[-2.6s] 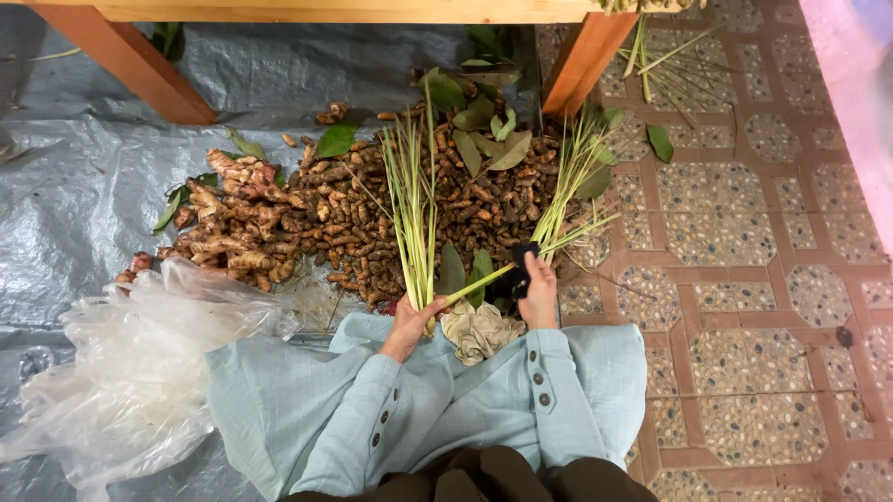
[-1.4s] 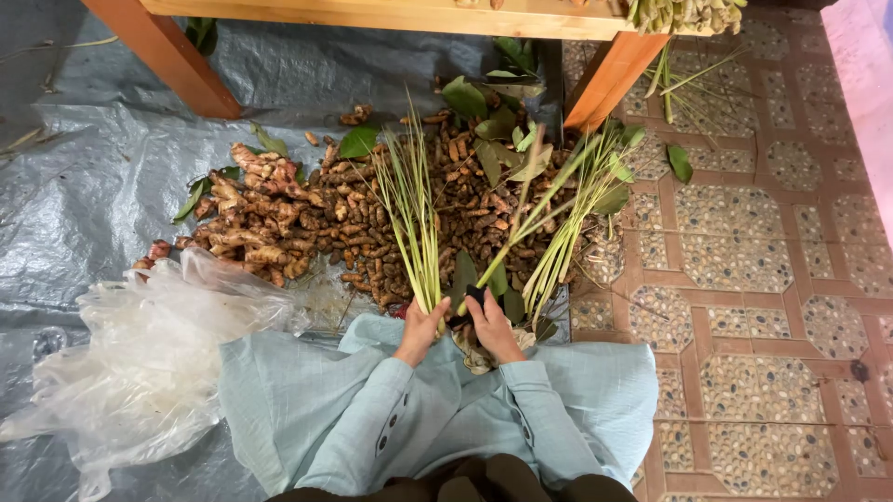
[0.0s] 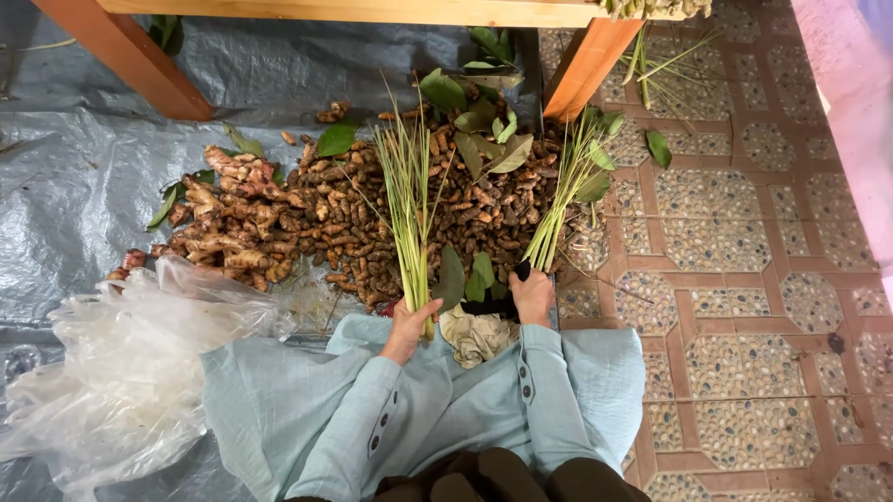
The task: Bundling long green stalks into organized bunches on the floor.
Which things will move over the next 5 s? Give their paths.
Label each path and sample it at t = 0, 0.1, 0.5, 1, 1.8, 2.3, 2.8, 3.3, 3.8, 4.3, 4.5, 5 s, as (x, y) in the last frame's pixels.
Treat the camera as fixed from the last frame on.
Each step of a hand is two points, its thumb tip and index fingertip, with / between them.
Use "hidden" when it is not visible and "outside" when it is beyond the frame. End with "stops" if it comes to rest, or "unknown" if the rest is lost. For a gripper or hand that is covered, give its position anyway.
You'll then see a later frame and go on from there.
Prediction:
bunch of green lemongrass stalks: (409, 226) (410, 227) (411, 225) (407, 226) (419, 223) (426, 224) (420, 225) (400, 227) (395, 225) (389, 221) (397, 223) (402, 222)
black cloth: (518, 278) (517, 278) (461, 302) (465, 294) (447, 302) (472, 286) (533, 252) (477, 276) (452, 294) (446, 300) (447, 302) (505, 274)
left hand: (442, 299)/(431, 301) (444, 299)/(433, 299) (446, 299)/(435, 295) (446, 299)/(436, 292) (446, 312)/(434, 302) (454, 310)/(441, 298) (450, 308)/(437, 294) (443, 304)/(429, 291) (437, 292)/(423, 290) (436, 287)/(421, 281) (438, 291)/(422, 285) (437, 292)/(428, 290)
right hand: (513, 271)/(524, 281) (511, 273)/(517, 282) (443, 299)/(448, 298) (470, 288)/(466, 270) (451, 292)/(448, 300) (461, 279)/(472, 289) (540, 251)/(538, 255) (469, 274)/(473, 284) (444, 301)/(450, 279) (435, 310)/(434, 305) (429, 314)/(432, 303) (526, 258)/(531, 262)

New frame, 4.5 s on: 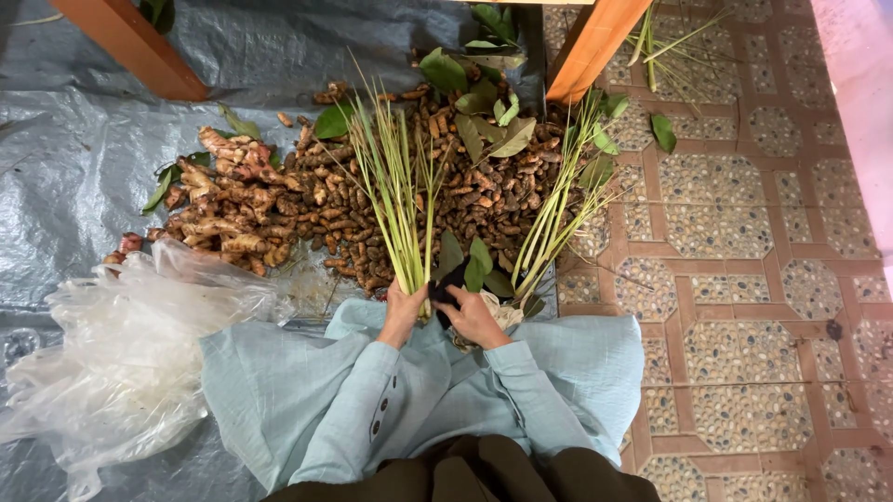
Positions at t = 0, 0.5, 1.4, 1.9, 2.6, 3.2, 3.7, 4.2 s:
bunch of green lemongrass stalks: (399, 209) (403, 208) (395, 209) (405, 209) (438, 203) (450, 205) (392, 207) (421, 212)
black cloth: (449, 290) (508, 262) (480, 281) (454, 298) (452, 290) (506, 262) stops
left hand: (440, 279)/(424, 273) (440, 280)/(430, 278) (440, 284)/(428, 271) (445, 288)/(432, 278) (458, 299)/(444, 284) (457, 303)/(443, 290) (434, 289)/(421, 275) (449, 294)/(432, 284)
right hand: (431, 302)/(434, 291) (529, 246)/(535, 250) (480, 272)/(479, 261) (446, 303)/(444, 292) (442, 287)/(446, 283) (515, 245)/(518, 242) (527, 247)/(527, 241) (525, 251)/(522, 245)

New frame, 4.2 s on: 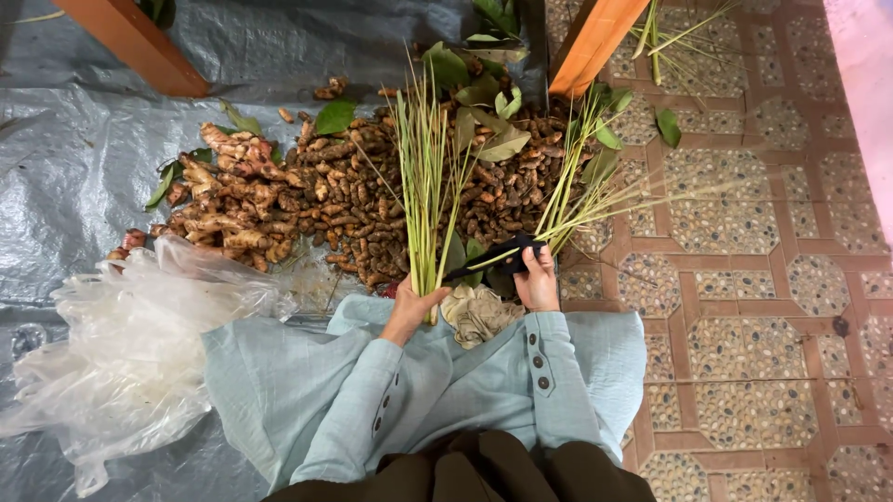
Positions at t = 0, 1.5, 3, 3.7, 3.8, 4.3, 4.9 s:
bunch of green lemongrass stalks: (424, 206) (434, 204) (432, 215) (509, 253) (522, 258) (557, 226) (449, 200)
black cloth: (508, 255) (459, 279) (448, 273) hidden hidden hidden hidden
left hand: (453, 289)/(436, 279) (458, 291)/(443, 277) (448, 314)/(437, 291) (485, 365)/(473, 342) (467, 342)/(470, 335) (435, 312)/(464, 309) (500, 282)/(502, 225)
right hand: (529, 245)/(525, 240) (452, 273)/(455, 272) (462, 290)/(456, 291) (459, 316)/(457, 319) (467, 319)/(472, 323) (471, 309)/(490, 297) (443, 327)/(454, 325)

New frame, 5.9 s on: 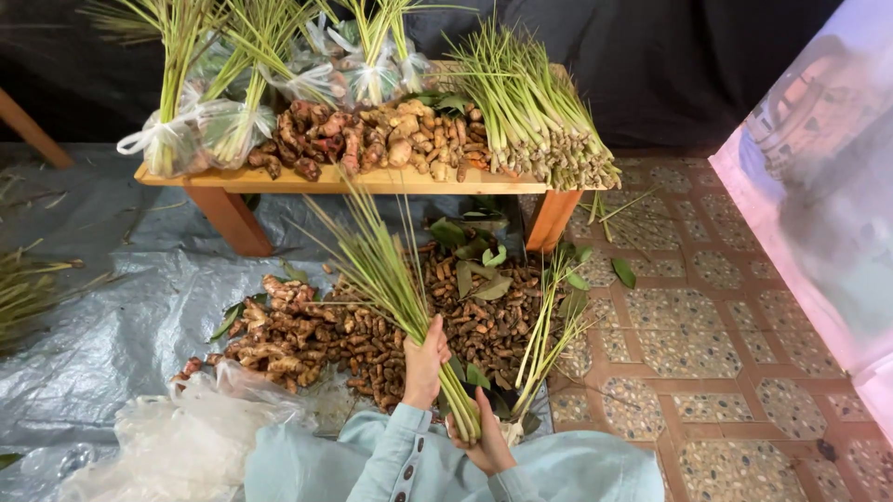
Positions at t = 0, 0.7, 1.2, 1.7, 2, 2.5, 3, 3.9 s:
bunch of green lemongrass stalks: (400, 300) (414, 251) (507, 65) (518, 78) (514, 78) (521, 78) (507, 176) (507, 176)
left hand: (440, 318)/(438, 332) (455, 265)/(455, 273) (550, 126)/(511, 104) (535, 107)/(521, 104) (541, 100)/(517, 93) (533, 116)/(532, 95) (534, 120)/(524, 101) (454, 420)/(450, 410)
right hand: (476, 388)/(450, 405) (454, 381)/(463, 344) (502, 164)/(517, 149) (522, 119)/(547, 88) (535, 127)/(535, 109) (535, 123)/(545, 109) (546, 149)/(559, 125) (471, 429)/(478, 427)

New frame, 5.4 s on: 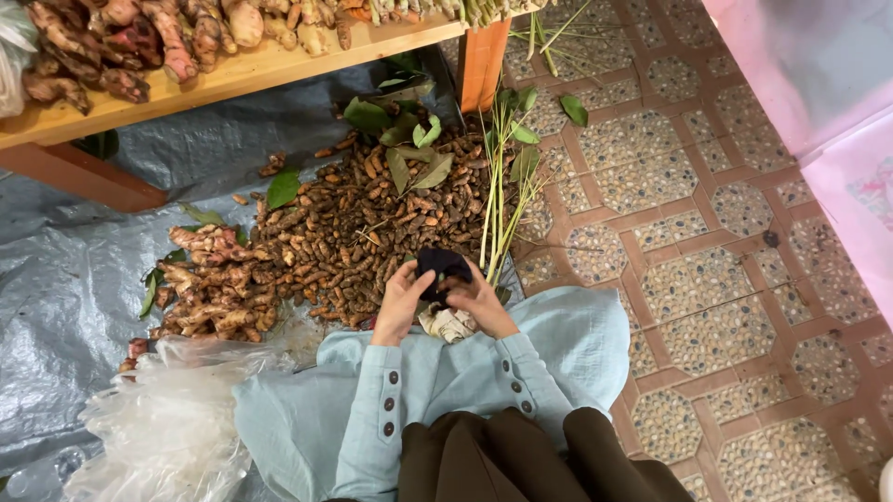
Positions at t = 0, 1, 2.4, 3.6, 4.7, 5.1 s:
black cloth: (441, 269) (430, 291) (443, 271) (541, 279) (413, 314) (398, 317)
single lemongrass stalk: hidden hidden hidden (493, 228) (430, 227) (447, 228)
left hand: (432, 272)/(430, 265) (430, 312)/(419, 292) (437, 270)/(436, 265) (491, 286)/(488, 284) (427, 327)/(426, 311) (421, 332)/(420, 318)
right hand: (444, 298)/(457, 251) (440, 264)/(433, 247) (458, 278)/(453, 281) (541, 280)/(559, 269) (416, 309)/(432, 303) (421, 298)/(425, 298)

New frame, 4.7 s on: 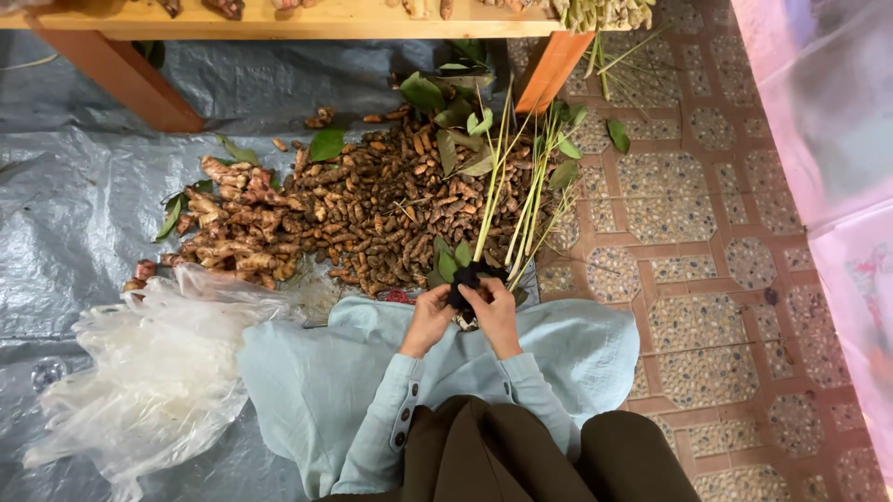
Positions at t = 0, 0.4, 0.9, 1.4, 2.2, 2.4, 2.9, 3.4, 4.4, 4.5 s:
black cloth: (473, 284) (457, 284) (481, 264) (471, 286) (507, 245) (484, 268) (483, 289) (474, 309) (495, 271) (492, 272)
single lemongrass stalk: (490, 209) (508, 213) (521, 212) (516, 211) (533, 225) (529, 222) (517, 223) (455, 218) (433, 213) (437, 213)
left hand: (464, 304)/(468, 288) (461, 307)/(463, 293) (468, 309)/(466, 298) (452, 306)/(461, 315) (465, 316)/(479, 322) (469, 307)/(482, 314) (454, 304)/(455, 303) (461, 276)/(474, 281) (463, 276)/(460, 273) (464, 275)/(462, 272)
right hand: (461, 284)/(473, 283) (467, 274)/(469, 275) (480, 254)/(482, 254) (451, 284)/(452, 284) (510, 234)/(510, 240) (492, 256)/(491, 262) (472, 286)/(479, 277) (477, 306)/(471, 309) (495, 257)/(509, 261) (480, 263)/(490, 266)

